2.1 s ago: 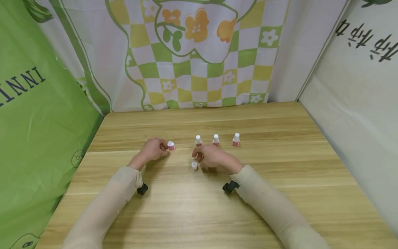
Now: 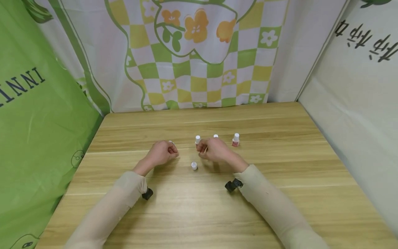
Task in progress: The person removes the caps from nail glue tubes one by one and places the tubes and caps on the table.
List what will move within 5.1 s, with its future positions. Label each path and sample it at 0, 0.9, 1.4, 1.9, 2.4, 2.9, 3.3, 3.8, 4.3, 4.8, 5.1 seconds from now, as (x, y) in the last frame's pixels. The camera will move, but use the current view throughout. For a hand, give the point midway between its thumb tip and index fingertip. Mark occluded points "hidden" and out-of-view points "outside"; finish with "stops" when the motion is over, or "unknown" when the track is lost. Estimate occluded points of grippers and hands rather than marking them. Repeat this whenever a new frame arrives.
left hand: (180, 154) (183, 154) (186, 153) (189, 152) (193, 150) (196, 149) (198, 147) stops

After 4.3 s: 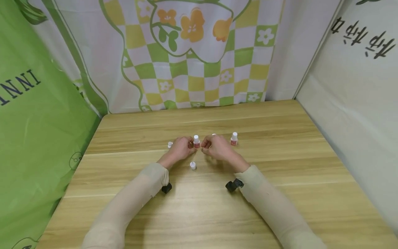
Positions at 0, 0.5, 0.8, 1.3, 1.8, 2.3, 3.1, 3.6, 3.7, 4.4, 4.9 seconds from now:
right hand: (205, 148) (205, 148) (205, 146) (205, 146) (203, 145) (198, 143) stops

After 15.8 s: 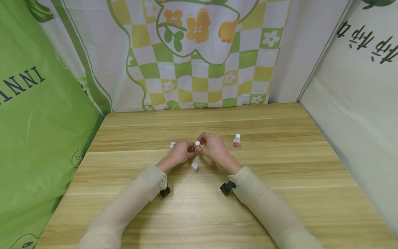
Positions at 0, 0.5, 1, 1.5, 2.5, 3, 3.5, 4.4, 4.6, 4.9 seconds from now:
white glue cap with brush: (198, 143) (198, 143) (198, 143) (198, 142) (198, 140) (201, 137) (204, 135) (206, 139) (206, 141) (207, 142)
right hand: (200, 144) (201, 145) (200, 144) (200, 144) (201, 141) (202, 136) (205, 135) (208, 138) (209, 141) (209, 142)

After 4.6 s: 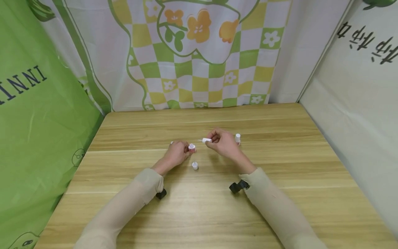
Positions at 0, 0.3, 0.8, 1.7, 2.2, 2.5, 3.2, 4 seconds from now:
white glue cap with brush: (206, 140) (207, 142) (208, 145) (207, 152) (206, 156) (206, 160) stops
left hand: (195, 152) (194, 152) (191, 153) (188, 152) (187, 153) (187, 153) (186, 154) (188, 157)
right hand: (209, 141) (209, 142) (211, 145) (210, 153) (209, 157) (210, 160) (211, 161) (215, 147)

